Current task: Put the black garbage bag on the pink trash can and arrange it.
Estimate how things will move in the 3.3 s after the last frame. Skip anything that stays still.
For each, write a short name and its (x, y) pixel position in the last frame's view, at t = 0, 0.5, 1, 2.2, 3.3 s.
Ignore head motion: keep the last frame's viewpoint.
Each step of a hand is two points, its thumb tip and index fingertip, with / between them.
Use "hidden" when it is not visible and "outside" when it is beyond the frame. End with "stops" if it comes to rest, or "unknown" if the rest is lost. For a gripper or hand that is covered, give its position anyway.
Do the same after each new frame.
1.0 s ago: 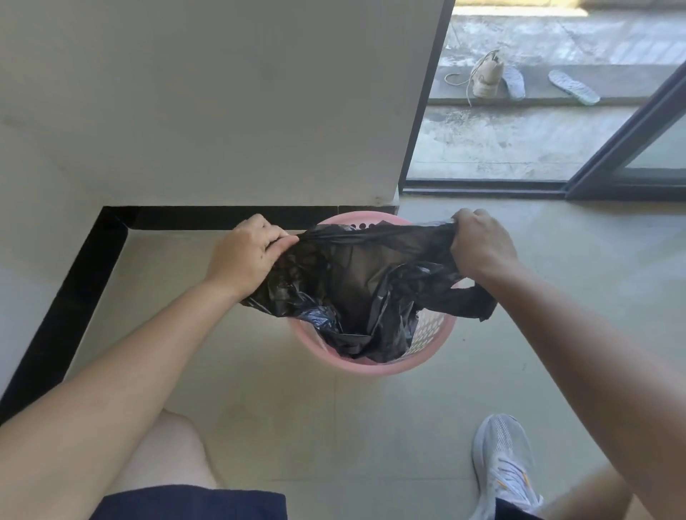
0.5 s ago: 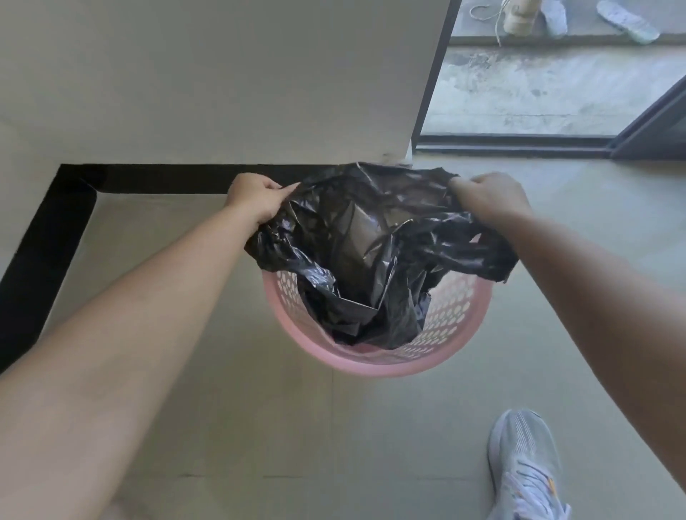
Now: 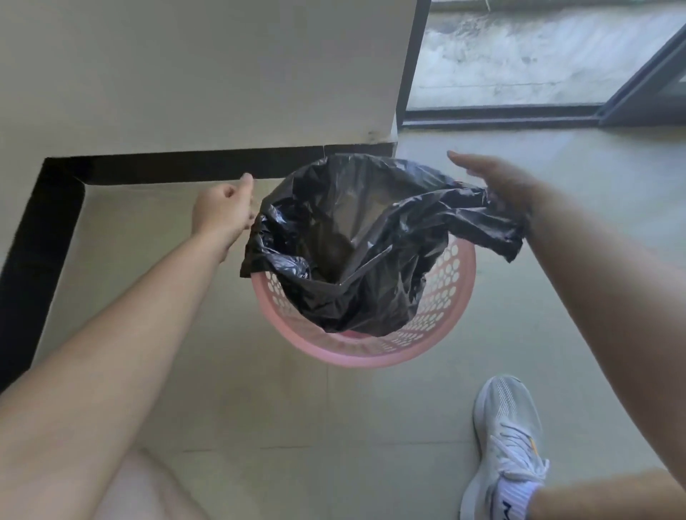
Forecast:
black garbage bag: (359, 241) (363, 222) (331, 199) (331, 236) (287, 198)
pink plastic trash can: (362, 268) (362, 268) (322, 221) (324, 249) (272, 210)
left hand: (251, 173)/(256, 211) (269, 210)/(258, 222) (245, 247)/(247, 239) (235, 245)/(229, 206) (217, 240)/(171, 191)
right hand: (439, 162)/(443, 189) (443, 236)/(467, 204) (414, 231)/(414, 256) (332, 228)/(306, 217) (369, 214)/(377, 175)

